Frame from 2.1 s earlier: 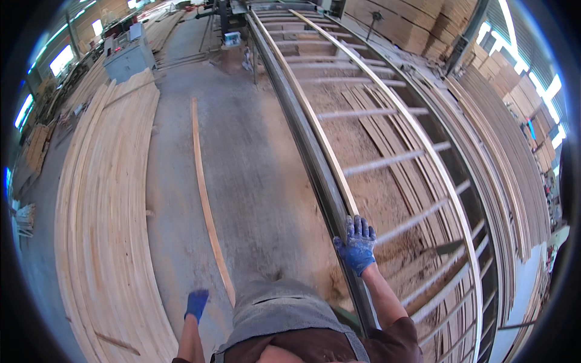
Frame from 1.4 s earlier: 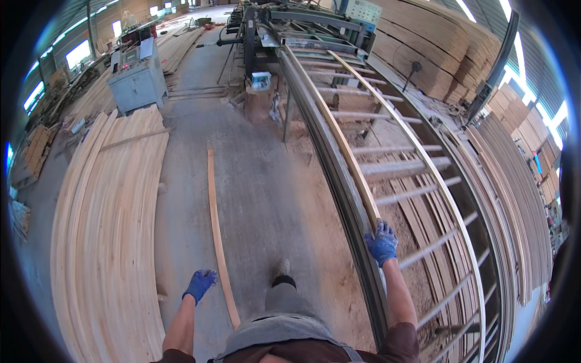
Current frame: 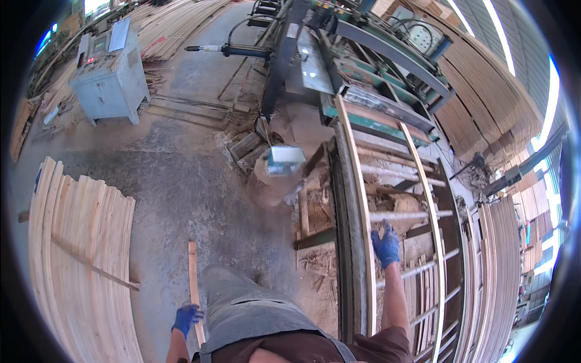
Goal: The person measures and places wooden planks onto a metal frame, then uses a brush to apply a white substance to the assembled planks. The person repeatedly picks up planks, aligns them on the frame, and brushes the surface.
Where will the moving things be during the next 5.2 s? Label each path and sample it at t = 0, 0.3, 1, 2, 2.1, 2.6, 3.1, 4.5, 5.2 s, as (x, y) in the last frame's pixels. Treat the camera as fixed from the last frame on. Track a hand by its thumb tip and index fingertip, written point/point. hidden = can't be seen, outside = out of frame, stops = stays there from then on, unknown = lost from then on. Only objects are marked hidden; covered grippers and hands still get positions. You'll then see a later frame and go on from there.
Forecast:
bundle of long pale wooden planks: (50, 263) (50, 263) (50, 263) (46, 259) (46, 258) (34, 251) hidden hidden (40, 251)
left hand: (195, 307)/(198, 307) (181, 290)/(181, 297) (107, 193)/(112, 196) (57, 186)/(64, 189) (56, 185)/(63, 188) (49, 186)/(54, 188) (35, 189)/(43, 189) (27, 175)/(34, 174) (43, 181)/(54, 189)
right hand: (373, 233)/(384, 223) (333, 166)/(341, 161) (167, 107)/(169, 110) (52, 165)/(58, 171) (51, 164)/(58, 170) (55, 170)/(62, 177) (54, 180)/(58, 185) (31, 163)/(32, 178) (57, 198)/(60, 202)

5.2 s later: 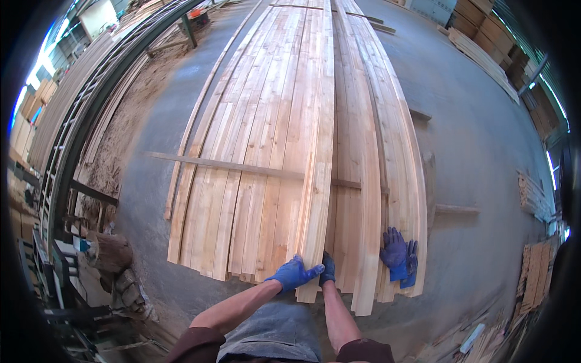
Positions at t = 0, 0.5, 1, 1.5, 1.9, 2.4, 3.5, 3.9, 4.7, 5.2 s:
bundle of long pale wooden planks: (321, 141) (313, 122) (230, 106) (170, 108) (146, 105) (132, 104) (117, 104) (123, 92) (105, 94) (82, 112)
left hand: (321, 266)/(298, 260) (307, 277)/(297, 262) (229, 271)/(234, 255) (163, 247)/(182, 236) (130, 226)/(152, 219) (106, 227)/(130, 222) (101, 158)/(107, 162) (93, 185)/(98, 190) (68, 152)/(70, 157) (51, 166)/(50, 172)

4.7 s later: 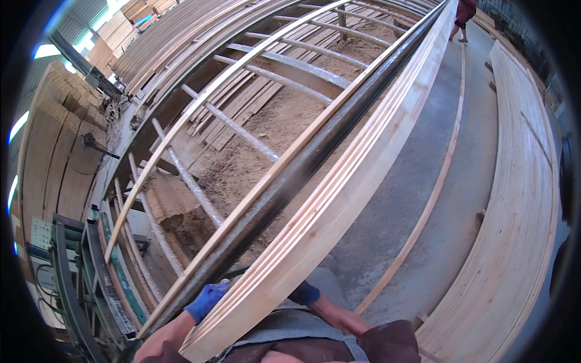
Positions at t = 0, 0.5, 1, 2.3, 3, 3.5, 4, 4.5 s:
bundle of long pale wooden planks: (363, 172) (282, 170) (285, 177) (158, 266) stops
left hand: (227, 282)/(234, 294) (152, 263)/(151, 279) (173, 254)/(180, 266) (167, 241)/(150, 231) (178, 273)/(163, 274) (187, 277)/(168, 273) (185, 278)/(166, 275) (192, 277)/(170, 274)
right hand: (273, 287)/(269, 271) (191, 269)/(185, 262) (201, 231)/(202, 215) (207, 186)/(188, 174) (190, 205)/(183, 191) (191, 208)/(196, 209) (188, 197)/(190, 197) (182, 244)/(185, 241)

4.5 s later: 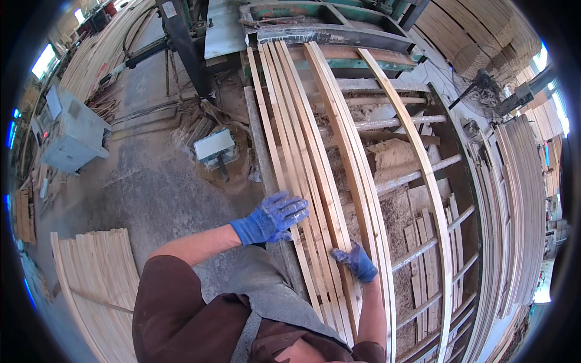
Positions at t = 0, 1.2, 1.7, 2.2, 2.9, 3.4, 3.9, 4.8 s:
bundle of long pale wooden planks: (327, 200) (335, 202) (336, 203) (323, 232) (293, 187) (284, 182) (356, 356) (356, 356)
long narrow wooden strip: (283, 191) (288, 206) (282, 199) (279, 215) (271, 186) (339, 362) stops
single long pale wooden plank: hidden hidden hidden hidden (333, 172) (334, 161) (376, 188) outside
left hand: (290, 238)/(307, 212) (292, 237)/(307, 211) (298, 240)/(303, 213) (324, 230)/(333, 204) (340, 211)/(346, 185) (349, 215)/(357, 190) (361, 213)/(377, 201) (230, 206)/(244, 207)
right hand: (333, 252)/(335, 242) (317, 265)/(342, 248) (316, 271)/(337, 258) (377, 263)/(379, 261) (348, 266)/(350, 260) (350, 267)/(353, 261) (368, 281)/(378, 273) outside

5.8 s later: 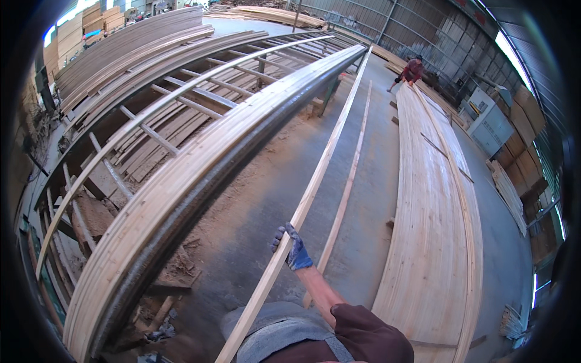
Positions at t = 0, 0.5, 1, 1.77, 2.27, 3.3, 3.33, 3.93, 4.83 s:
single long pale wooden plank: (304, 209) (358, 218) (277, 352) outside (307, 319) (338, 308) (341, 312) (360, 240) (360, 240)
small bundle of long wooden planks: (467, 209) (467, 209) (467, 209) (467, 209) (467, 209) (467, 209) (467, 209) (467, 209) (469, 327)
left hand: outside outside (263, 361)/(255, 357) unknown
right hand: (289, 224)/(282, 230) (339, 236)/(334, 238) (296, 303)/(282, 308) (310, 268)/(301, 271) (296, 332)/(290, 335) outside outside outside outside

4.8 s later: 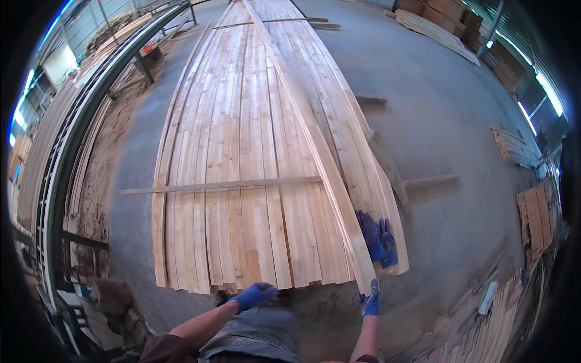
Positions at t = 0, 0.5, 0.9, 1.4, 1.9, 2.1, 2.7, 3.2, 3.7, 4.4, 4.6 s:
small bundle of long wooden planks: (313, 141) (309, 126) (297, 127) (178, 52) stops
left hand: (275, 290)/(277, 291) (179, 263)/(169, 261) (166, 265)/(168, 270) (166, 263)/(169, 269) (140, 270)/(148, 275) (103, 260)/(108, 263) (50, 234)/(45, 233) (50, 231)/(47, 231) (48, 227)/(44, 228) (59, 221)/(60, 217) (90, 240)/(94, 237)
right hand: (375, 281)/(369, 282) (396, 287)/(391, 284) (384, 290)/(376, 292) (180, 295)/(179, 300) (180, 277)/(177, 277) (155, 257)/(155, 260) (142, 244)/(146, 247) (134, 251)/(137, 254) (127, 241)/(132, 245) (140, 291)/(141, 291) (158, 301)/(160, 300)

